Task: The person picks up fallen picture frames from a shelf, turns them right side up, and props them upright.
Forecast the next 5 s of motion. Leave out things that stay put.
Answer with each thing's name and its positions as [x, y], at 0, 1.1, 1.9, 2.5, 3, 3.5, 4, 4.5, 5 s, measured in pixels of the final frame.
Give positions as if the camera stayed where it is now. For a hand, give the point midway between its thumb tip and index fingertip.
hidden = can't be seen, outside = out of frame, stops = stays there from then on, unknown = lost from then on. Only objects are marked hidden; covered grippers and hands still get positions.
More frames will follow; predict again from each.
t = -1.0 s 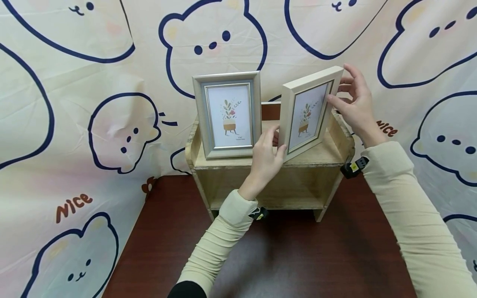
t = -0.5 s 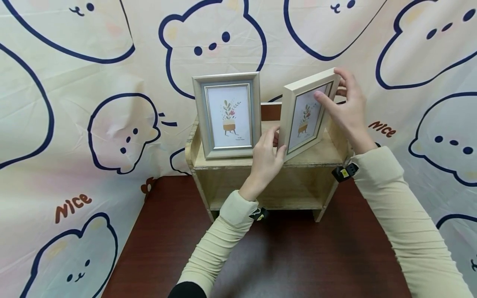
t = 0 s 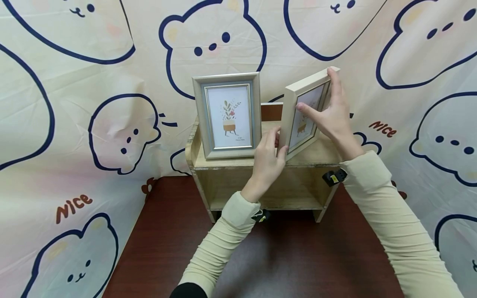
cream wooden picture frame: [307, 114] [303, 114] [303, 114] [304, 113] [302, 113] [294, 113] stops
left hand: [279, 137] [283, 138] [290, 141] [287, 140] [275, 138] [274, 141] [275, 140] [289, 141] [278, 140]
right hand: [309, 85] [300, 89] [301, 95] [301, 95] [298, 95] [288, 96] stops

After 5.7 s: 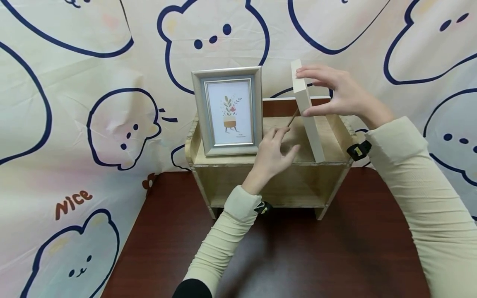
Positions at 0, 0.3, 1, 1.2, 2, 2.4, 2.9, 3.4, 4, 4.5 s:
left hand: [288, 137] [295, 138] [293, 133] [294, 133] [305, 138] [305, 137] [300, 135] [297, 134] [296, 135] [288, 131]
right hand: [297, 96] [297, 96] [293, 93] [293, 92] [298, 88] [300, 86] [300, 86] [302, 86] [302, 86] [309, 82]

